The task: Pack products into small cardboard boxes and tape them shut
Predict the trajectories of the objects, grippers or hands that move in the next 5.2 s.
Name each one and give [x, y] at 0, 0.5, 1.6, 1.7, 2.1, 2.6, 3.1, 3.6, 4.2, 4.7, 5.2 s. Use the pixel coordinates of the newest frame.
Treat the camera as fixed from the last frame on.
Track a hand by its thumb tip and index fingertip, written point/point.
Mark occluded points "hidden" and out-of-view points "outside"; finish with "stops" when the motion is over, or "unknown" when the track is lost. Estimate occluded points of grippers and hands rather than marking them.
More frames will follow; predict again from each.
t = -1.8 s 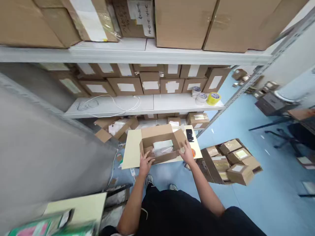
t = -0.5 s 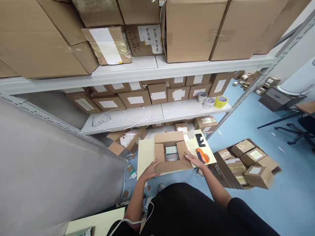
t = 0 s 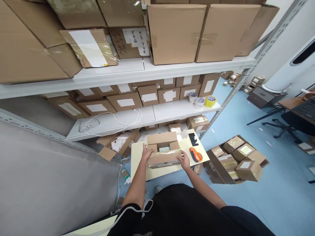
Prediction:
orange and blue tape dispenser: [195, 155] [195, 155] [187, 151] [177, 150] [162, 154] [162, 153] [163, 153] [163, 150] [162, 151] [175, 152] [165, 149]
left hand: [154, 148]/[147, 142] [148, 150]/[148, 150] [152, 153]/[149, 151] [152, 154]/[150, 151] [152, 149]/[155, 148] [157, 150]/[159, 150] [158, 148]/[159, 150] [159, 150]/[160, 149] [156, 147]/[156, 149] [135, 143]/[136, 144] [150, 148]/[150, 147]
right hand: [177, 156]/[180, 151] [181, 155]/[181, 154] [188, 156]/[188, 152] [178, 157]/[178, 152] [163, 157]/[162, 151] [164, 158]/[162, 152] [165, 157]/[164, 153] [165, 155]/[166, 153] [164, 156]/[164, 151] [174, 154]/[176, 151] [167, 154]/[168, 151]

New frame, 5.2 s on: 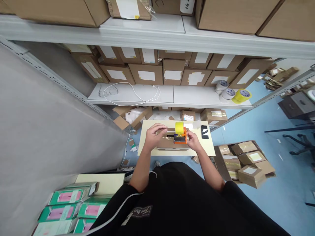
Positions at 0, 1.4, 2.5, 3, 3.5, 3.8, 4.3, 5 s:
orange and blue tape dispenser: [180, 134] [178, 139] [175, 140] [174, 140] [173, 141] [174, 140] [174, 143] [174, 145]
left hand: [167, 130]/[167, 129] [159, 141]/[158, 141] unknown
right hand: [180, 139]/[181, 137] [177, 148]/[179, 143] [174, 148]/[176, 143] [174, 149]/[175, 143] [173, 150]/[175, 144] [176, 147]/[178, 144] [176, 149]/[177, 147] [176, 152]/[177, 147]

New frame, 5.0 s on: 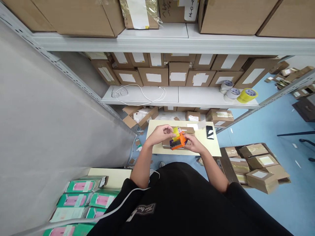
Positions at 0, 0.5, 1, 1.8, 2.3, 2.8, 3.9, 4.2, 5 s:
small cardboard box: [177, 139] [177, 139] [177, 139] [177, 139] [179, 138] [181, 137] [155, 132] [172, 131] [175, 128]
orange and blue tape dispenser: [178, 139] [193, 141] [186, 132] [179, 136] [177, 135] [180, 135] [155, 133] [169, 129] [189, 136]
left hand: [175, 132]/[173, 133] [168, 127]/[167, 129] [164, 133]/[163, 131] [160, 133]/[159, 136] unknown
right hand: [180, 146]/[181, 142] [191, 144]/[192, 142] [185, 132]/[189, 133] [178, 137]/[184, 137] [176, 135]/[180, 134] [181, 135]/[186, 134] [154, 132]/[162, 129] [168, 129]/[175, 127] [189, 135]/[195, 139]

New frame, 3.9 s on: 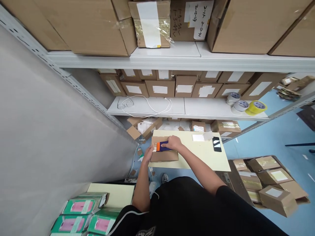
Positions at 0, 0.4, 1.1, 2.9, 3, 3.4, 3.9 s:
small cardboard box: [164, 149] [181, 147] [182, 143] [174, 142] [173, 142] [172, 143] [182, 140]
orange and blue tape dispenser: [162, 147] [177, 143] [197, 150] [178, 144] [175, 143] [174, 144] [180, 142]
left hand: [154, 143]/[156, 144] [172, 139]/[173, 139] [170, 135]/[170, 138] [165, 137]/[165, 136] [166, 136]/[165, 136] [165, 138]/[165, 138] [175, 137]/[175, 135]
right hand: [162, 146]/[169, 142] [176, 143]/[183, 141] [198, 149]/[204, 153] [177, 142]/[184, 144] [174, 142]/[181, 143] [173, 142]/[180, 143] [179, 141]/[186, 139]

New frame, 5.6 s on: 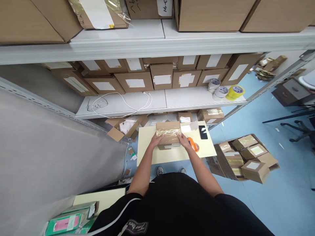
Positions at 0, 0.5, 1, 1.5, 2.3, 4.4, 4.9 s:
white adhesive label: [186, 128] [186, 128] [186, 128] [186, 128] [190, 126] [189, 131] [192, 131]
left hand: [164, 134]/[162, 131] [159, 141]/[154, 132] [163, 146]/[159, 141] [176, 133]/[177, 133] [199, 122]/[197, 121] [192, 128]/[191, 126] [193, 128]/[193, 126]

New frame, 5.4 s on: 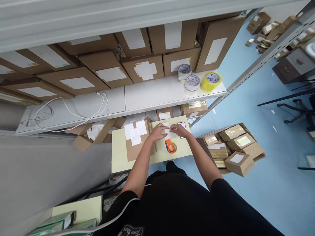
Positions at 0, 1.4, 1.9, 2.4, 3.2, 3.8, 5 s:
white adhesive label: [170, 133] [167, 137] [145, 129] [144, 129] [120, 148] [95, 144] [111, 148]
left hand: [167, 134]/[169, 130] [167, 137]/[166, 134] [148, 138]/[146, 137] [148, 138]/[145, 136] [121, 147]/[128, 150] [57, 158]/[71, 157] [110, 153]/[108, 149]
right hand: [170, 130]/[170, 132] [169, 131]/[164, 132] [158, 139]/[157, 137] [156, 138]/[157, 139] [128, 146]/[132, 146] [107, 143]/[114, 143] [118, 149]/[123, 149]

